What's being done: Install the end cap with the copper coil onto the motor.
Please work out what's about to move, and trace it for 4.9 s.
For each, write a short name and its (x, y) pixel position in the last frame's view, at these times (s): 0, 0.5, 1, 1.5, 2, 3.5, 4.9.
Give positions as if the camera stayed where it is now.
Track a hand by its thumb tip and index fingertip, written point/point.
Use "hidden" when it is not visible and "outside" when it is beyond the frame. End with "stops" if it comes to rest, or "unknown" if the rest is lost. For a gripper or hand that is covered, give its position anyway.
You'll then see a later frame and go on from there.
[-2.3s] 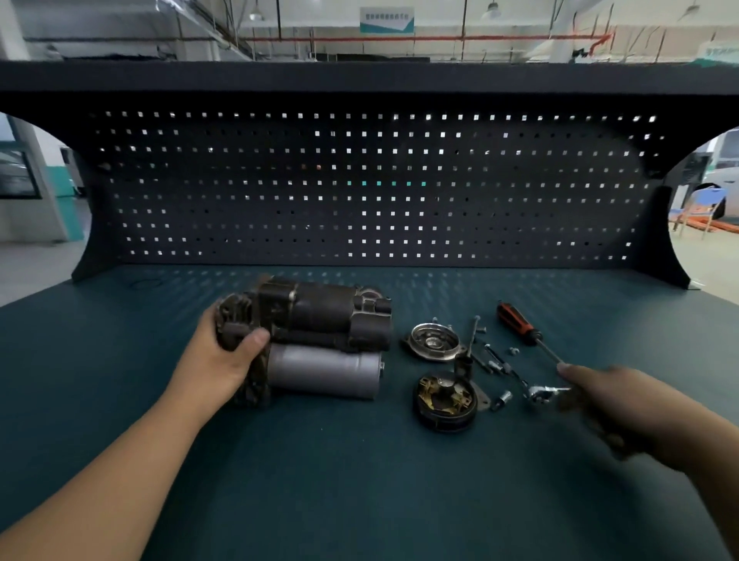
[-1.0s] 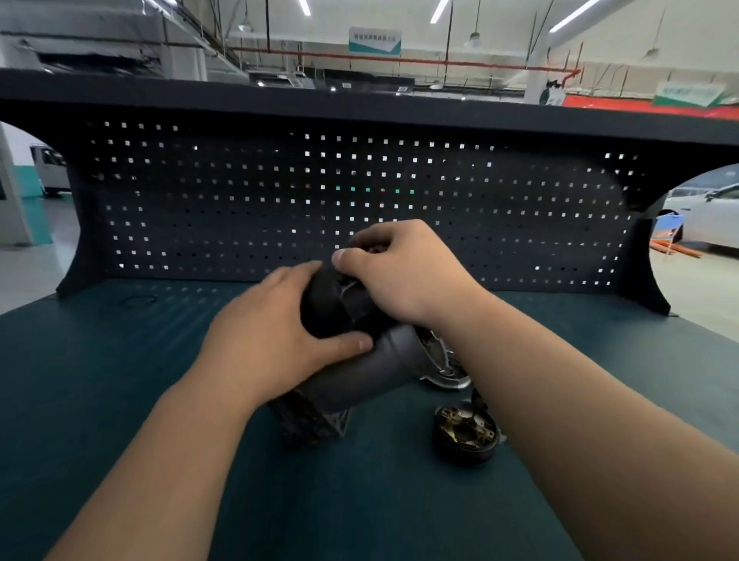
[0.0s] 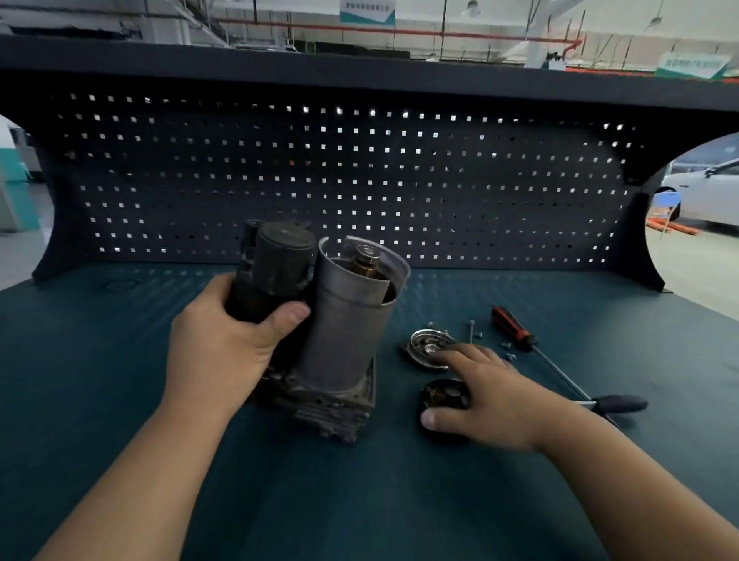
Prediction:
grey and black motor assembly: (321, 330) (300, 334) (309, 336) (297, 336) (292, 337) (310, 333) (307, 339)
black brush holder with copper coil: (445, 407) (447, 367) (447, 340) (420, 401) (418, 399) (338, 259) (328, 271)
left hand: (303, 303)/(268, 294) (263, 308)/(250, 306) (277, 325)/(259, 291) (267, 320)/(245, 303) (257, 317)/(245, 309) (273, 325)/(255, 286) (283, 321)/(260, 283)
right hand: (420, 418)/(424, 352) (422, 404)/(428, 329) (415, 389)/(457, 288) (400, 445)/(414, 389) (399, 445)/(423, 401) (335, 205)/(329, 217) (306, 235)/(353, 257)

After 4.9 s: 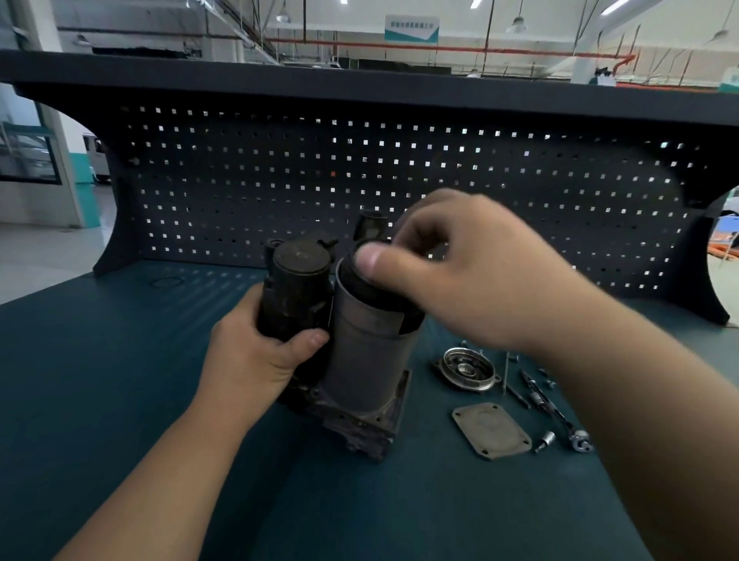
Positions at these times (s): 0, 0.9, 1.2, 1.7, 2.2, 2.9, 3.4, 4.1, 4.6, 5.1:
black brush holder with copper coil: (375, 283) (359, 259) (363, 260) (355, 257) (359, 259) (359, 243) (372, 266) (360, 274) (346, 264) (364, 269)
left hand: (323, 329)/(302, 290) (316, 324)/(296, 297) (319, 326)/(300, 302) (306, 317)/(292, 302) (303, 321)/(291, 304) (314, 323)/(297, 301) (314, 325)/(299, 298) (311, 319)/(294, 298) (303, 319)/(294, 303) (315, 319)/(298, 298)
right hand: (356, 246)/(398, 270) (340, 256)/(357, 258) (356, 264)/(356, 259) (364, 234)/(377, 254) (367, 252)/(381, 259) (324, 239)/(384, 240) (390, 202)/(377, 197) (329, 312)/(322, 256) (306, 327)/(324, 250) (456, 344)/(477, 332)

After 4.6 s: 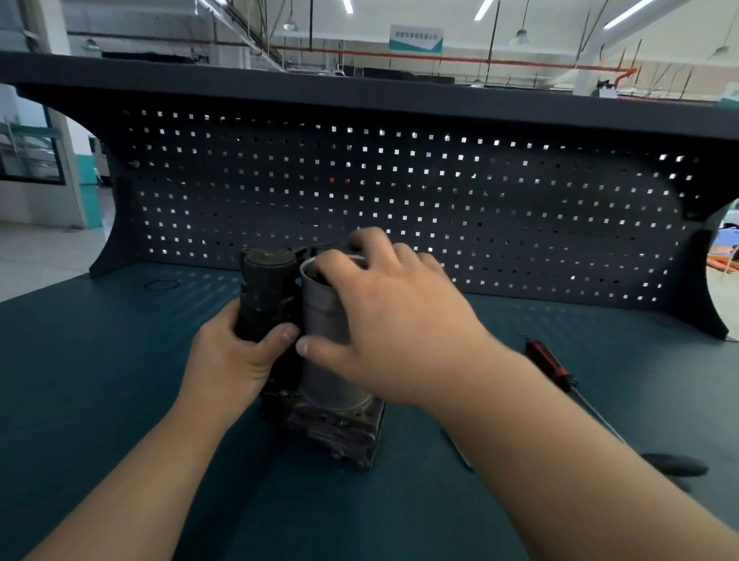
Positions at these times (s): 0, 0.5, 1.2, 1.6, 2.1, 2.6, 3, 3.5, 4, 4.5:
grey and black motor assembly: (321, 359) (333, 352) (331, 353) (331, 355) (334, 354) stops
black brush holder with copper coil: (335, 271) (356, 275) (351, 275) (352, 275) (357, 275) (366, 276) (360, 278) (350, 279) (359, 276) (348, 277)
round metal end cap: (456, 380) (456, 376) (454, 308) (458, 308) (429, 222) (376, 204) (374, 214) (378, 220) (386, 218) (388, 223)
left hand: (292, 326)/(284, 309) (305, 326)/(289, 304) (303, 324)/(291, 294) (308, 329)/(295, 297) (314, 332)/(289, 310) (318, 331)/(295, 310) (322, 329)/(290, 312) (329, 330)/(289, 312) (324, 328)/(293, 314) (321, 329)/(290, 308)
right hand: (293, 334)/(313, 256) (449, 354)/(471, 341) (474, 288)/(436, 282) (490, 267)/(436, 277) (443, 184)/(447, 246) (367, 153)/(398, 203) (356, 173)/(390, 215) (364, 213)/(377, 226) (392, 185)/(386, 223) (396, 202)/(383, 226)

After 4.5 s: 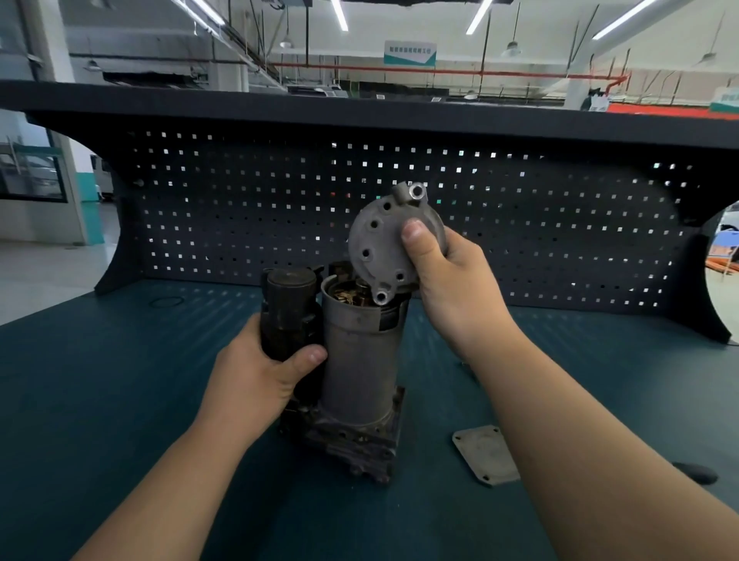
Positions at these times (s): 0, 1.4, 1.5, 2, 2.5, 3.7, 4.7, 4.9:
grey and black motor assembly: (344, 375) (353, 378) (353, 379) (358, 378) (358, 380) (369, 376) (384, 365) (386, 371)
black brush holder with copper coil: (354, 294) (353, 299) (357, 301) (376, 303) hidden hidden hidden hidden
round metal end cap: (395, 243) (397, 281) (389, 271) (381, 263) (376, 280) (387, 300) (404, 282) (393, 286)
left hand: (330, 346)/(299, 326) (333, 358)/(307, 330) (336, 355)/(305, 332) (342, 361)/(309, 335) (340, 358)/(308, 336) (347, 359)/(312, 326) (367, 339)/(346, 302) (358, 327)/(348, 305)
right hand: (401, 221)/(389, 244) (370, 249)/(382, 266) (377, 233)/(385, 256) (394, 223)/(424, 245) (383, 240)/(402, 260) (329, 262)/(331, 279) (343, 217)/(364, 253) (363, 243)/(365, 266)

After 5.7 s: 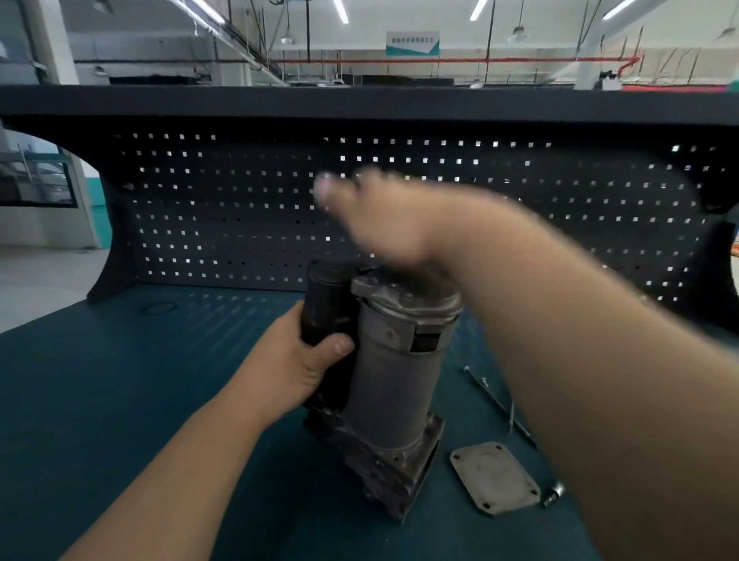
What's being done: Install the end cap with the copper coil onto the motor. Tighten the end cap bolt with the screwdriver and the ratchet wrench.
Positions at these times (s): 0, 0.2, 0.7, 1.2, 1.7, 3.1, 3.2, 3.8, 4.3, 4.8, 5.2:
grey and black motor assembly: (381, 387) (376, 391) (377, 389) (380, 390) (375, 392) (363, 397) (362, 397) (359, 395) (351, 394) stops
round metal end cap: (410, 293) (393, 306) (400, 308) (411, 297) (387, 294) (353, 305) (351, 301) (345, 298) (342, 290) stops
long steel bolt: (512, 416) (512, 416) (512, 416) (512, 416) (512, 416) (515, 379) (515, 378) (484, 319) (467, 192) (429, 157) (367, 214)
left hand: (356, 342)/(344, 313) (351, 337)/(343, 316) (357, 347)/(342, 314) (358, 342)/(342, 309) (351, 331)/(337, 308) (411, 405)/(345, 326) (406, 403)/(341, 325) (402, 394)/(340, 318) (393, 382)/(339, 315) stops
right hand: (319, 177)/(344, 184) (310, 225)/(338, 245) (328, 223)/(361, 227) (339, 221)/(370, 250) (395, 256)/(384, 284) (508, 393)/(525, 383) (516, 408)/(525, 387) (468, 365)/(459, 345) (422, 227)/(407, 232) (393, 209)/(381, 218) (361, 267)/(348, 263)

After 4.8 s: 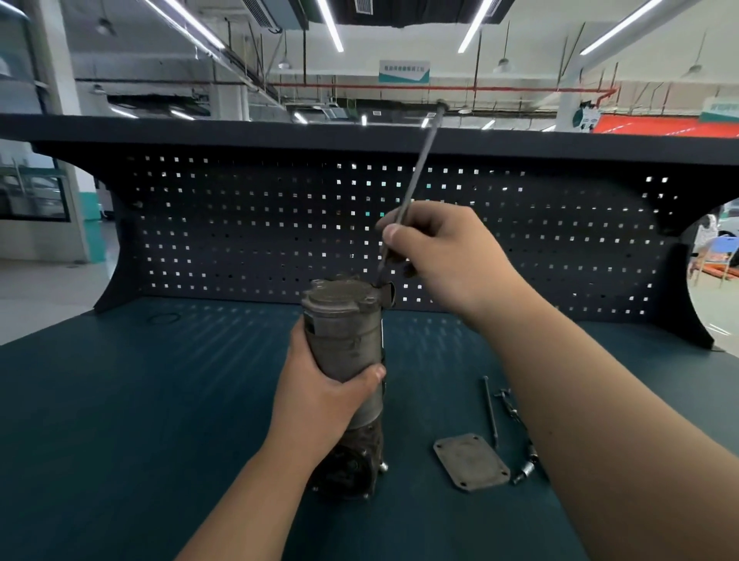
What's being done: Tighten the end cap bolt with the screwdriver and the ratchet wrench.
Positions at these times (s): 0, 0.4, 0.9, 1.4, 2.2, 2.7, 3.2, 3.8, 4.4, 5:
round metal end cap: (341, 296) (340, 298) (342, 298) (345, 299) (345, 301) (347, 301) (346, 300) (354, 302) stops
long steel bolt: (410, 193) (362, 235) (380, 372) (379, 355) (379, 363) (377, 360) (379, 362) (385, 368) stops
long steel bolt: (491, 411) (491, 411) (491, 411) (491, 411) (491, 411) (491, 411) (488, 398) (437, 198) (329, 199) (305, 225)
left hand: (383, 374)/(339, 316) (383, 374)/(339, 316) (385, 376)/(337, 315) (367, 360)/(331, 312) (367, 363)/(332, 315) (376, 374)/(333, 319) (383, 387)/(333, 318) (386, 393)/(330, 318) (398, 399)/(327, 315) (393, 393)/(330, 311)
right hand: (383, 231)/(374, 238) (358, 276)/(348, 273) (368, 274)/(358, 275) (365, 405)/(385, 416) (363, 410)/(387, 417) (368, 412)/(388, 412) (491, 414)/(496, 409) (401, 243)/(399, 241) (324, 246)/(324, 250) (287, 161)/(292, 94)

